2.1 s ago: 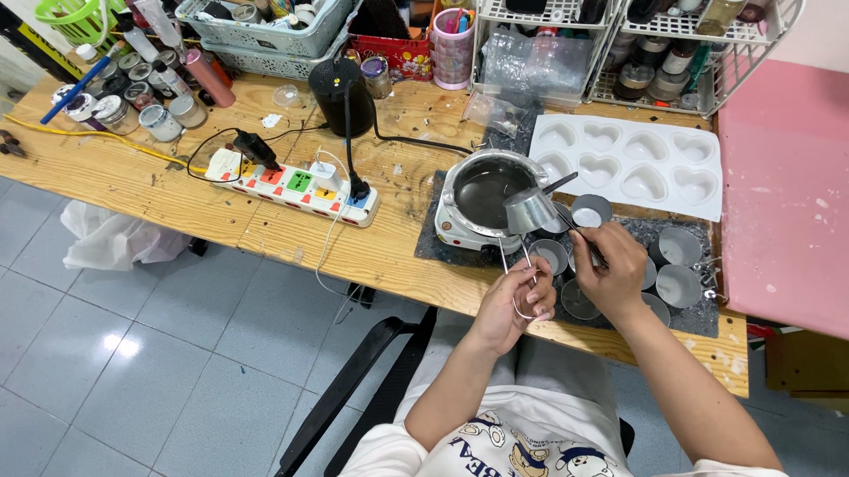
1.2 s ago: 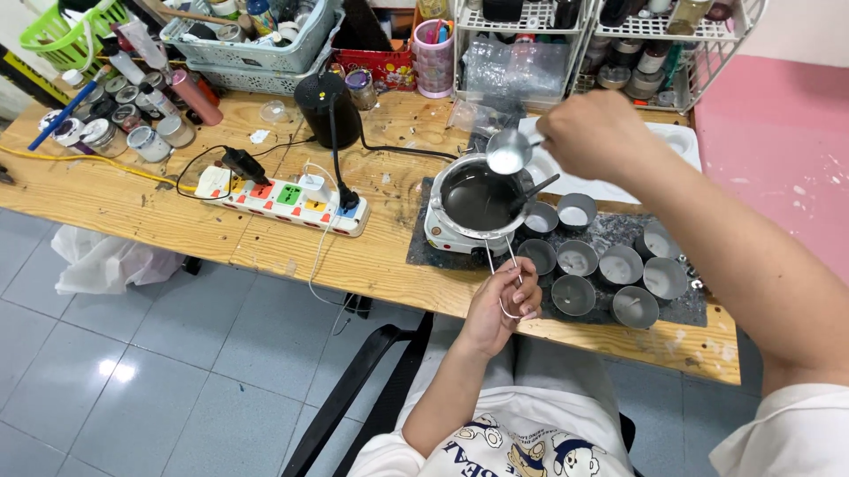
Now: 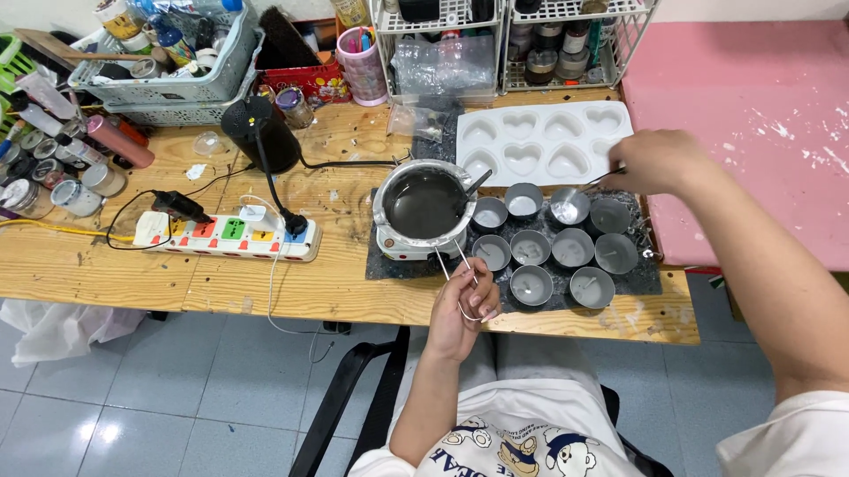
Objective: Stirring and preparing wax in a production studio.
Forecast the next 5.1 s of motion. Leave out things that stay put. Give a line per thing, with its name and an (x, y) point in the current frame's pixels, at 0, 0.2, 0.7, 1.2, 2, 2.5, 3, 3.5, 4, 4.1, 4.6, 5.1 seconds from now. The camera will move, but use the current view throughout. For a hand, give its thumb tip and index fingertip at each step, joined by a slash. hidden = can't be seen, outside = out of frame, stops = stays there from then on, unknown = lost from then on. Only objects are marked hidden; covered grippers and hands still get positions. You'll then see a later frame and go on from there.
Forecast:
metal tweezers: (605, 178) (673, 158) (679, 196) (666, 213) stops
metal spoon: (474, 187) (474, 187) (474, 187) (470, 198) (454, 203) (447, 183) (451, 192) stops
right hand: (609, 184)/(622, 172) (671, 172)/(689, 166) (669, 201)/(693, 202) (488, 195)/(483, 177) (484, 177)/(475, 183) (492, 171)/(484, 170) (477, 196)/(468, 189) (493, 170)/(481, 175) (485, 196)/(479, 189) (477, 201)/(472, 192) (484, 192)/(477, 186) (480, 199)/(474, 192)

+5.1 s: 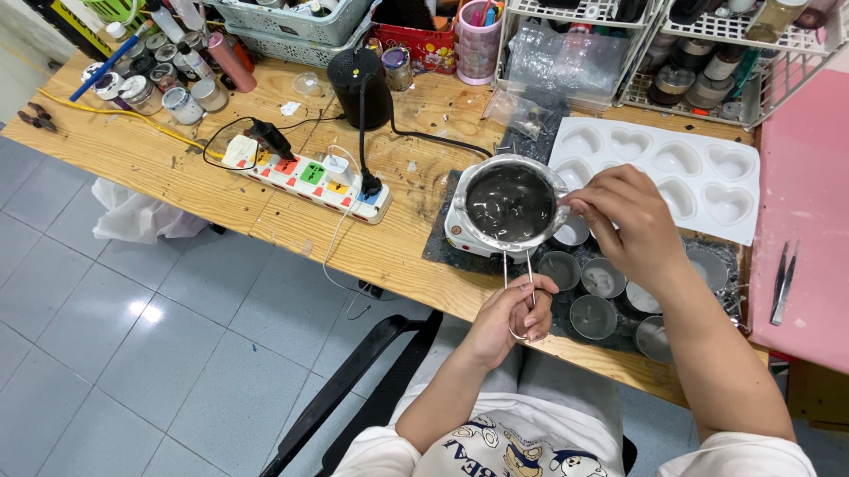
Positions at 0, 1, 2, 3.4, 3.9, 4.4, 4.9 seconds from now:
metal spoon: (553, 200) (546, 200) (545, 208) (541, 207) (548, 188) (542, 199) (510, 172)
left hand: (527, 284)/(550, 293) (531, 284)/(553, 294) (480, 276)/(500, 273) (432, 247)/(441, 238) (434, 250)/(442, 240) (443, 253)/(442, 234) (444, 240)/(437, 211)
right hand: (570, 209)/(565, 201) (600, 177)/(586, 179) (593, 182)/(578, 186) (570, 193)/(557, 193) (592, 181)/(578, 177) (565, 219)/(559, 205) (535, 179)/(512, 168)

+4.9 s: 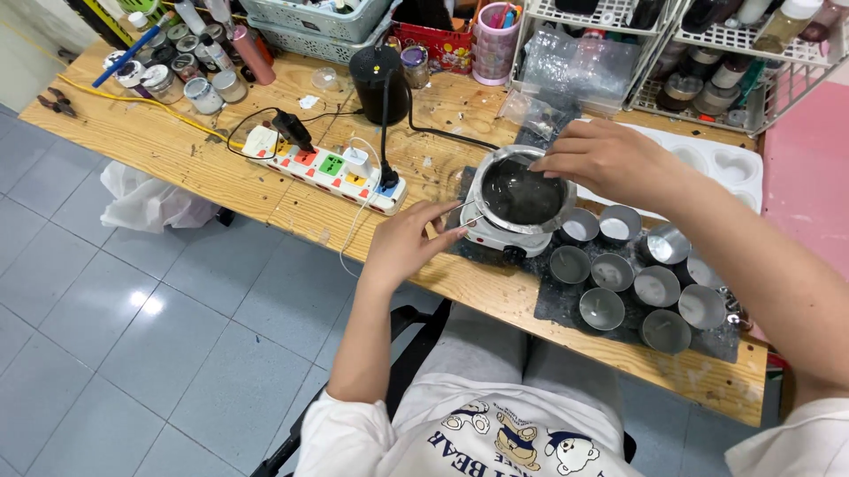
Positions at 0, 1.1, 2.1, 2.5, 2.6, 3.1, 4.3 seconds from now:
metal spoon: (533, 168) (543, 163) (552, 163) (548, 167) (559, 184) (558, 171) (567, 203)
left hand: (465, 233)/(457, 205) (456, 219)/(454, 196) (460, 218)/(454, 198) (461, 216)/(457, 196) (461, 215)/(457, 196) (462, 217)/(457, 196) (470, 231)/(460, 211)
right hand: (558, 176)/(535, 164) (592, 170)/(551, 162) (619, 194)/(571, 168) (617, 203)/(560, 175) (613, 204)/(567, 183) (629, 214)/(567, 173) (608, 234)/(595, 215)

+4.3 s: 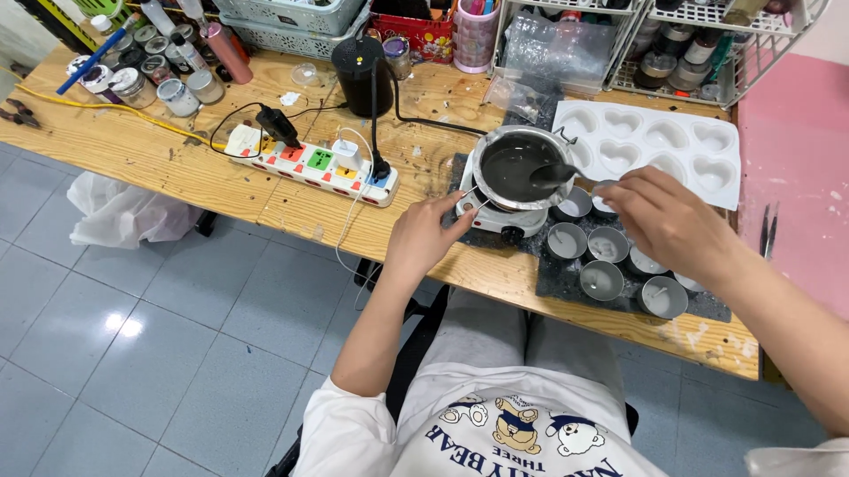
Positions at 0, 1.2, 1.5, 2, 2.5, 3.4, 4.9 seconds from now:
metal spoon: (573, 178) (614, 153) (596, 166) (613, 145) (602, 155) (542, 148) (559, 131)
left hand: (475, 214)/(462, 196) (496, 230)/(478, 205) (499, 230)/(478, 209) (494, 235)/(518, 231) (507, 230)/(542, 242) (511, 223)/(529, 253) (522, 221)/(547, 251)
right hand: (615, 204)/(602, 186) (649, 195)/(642, 181) (641, 203)/(631, 188) (652, 190)/(641, 176) (639, 190)/(630, 179) (603, 175)/(554, 155) (595, 161)/(579, 141)

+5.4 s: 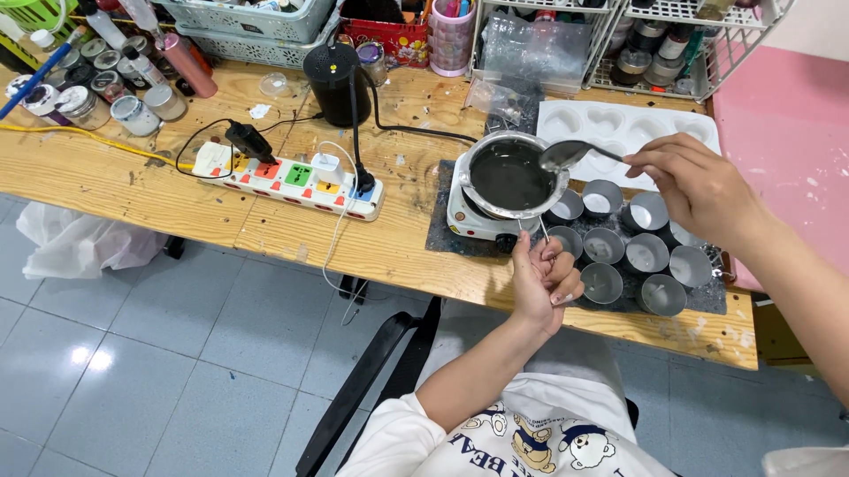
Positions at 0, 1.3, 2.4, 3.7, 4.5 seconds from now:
metal spoon: (585, 148) (564, 156) (572, 178) (510, 162) (512, 159)
left hand: (521, 231)/(547, 261) (531, 233)/(565, 261) (537, 231)/(572, 259) (500, 223)/(509, 259) (437, 178)/(443, 180)
right hand: (643, 172)/(629, 161) (605, 182)/(595, 168) (626, 208)/(615, 196) (526, 155)/(531, 149) (519, 147)/(521, 142)

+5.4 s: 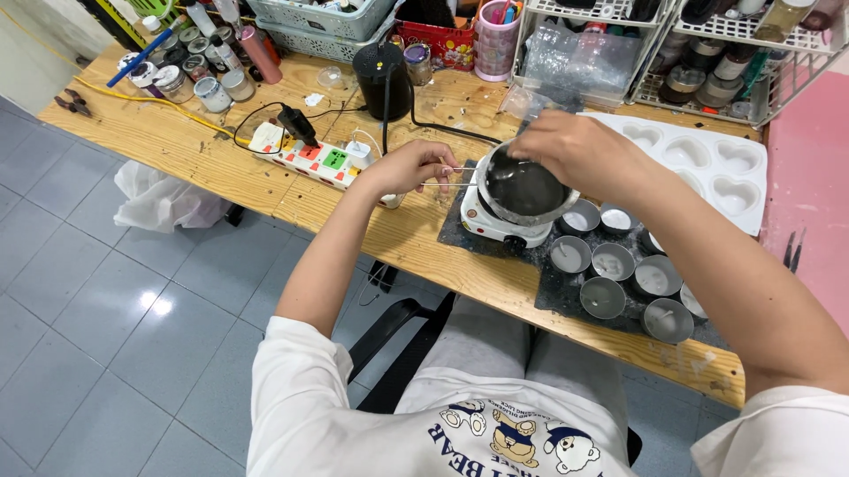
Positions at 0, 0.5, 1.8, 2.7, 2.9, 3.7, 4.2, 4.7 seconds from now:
metal spoon: (504, 162) (504, 182) (552, 206) (563, 202) (567, 217) (570, 206) (554, 215) (554, 210)
metal melting pot with wire handle: (525, 184) (525, 182) (523, 200) (528, 204) stops
left hand: (445, 168)/(454, 172) (444, 169)/(454, 172) (504, 270)/(519, 263) (508, 267)/(526, 279) stops
right hand: (527, 156)/(516, 151) (529, 170)/(518, 166) (570, 201)/(559, 200) (579, 212)/(574, 209) (586, 206)/(575, 208) (593, 203)/(584, 201) (574, 212)/(565, 211) (599, 204)/(588, 204)

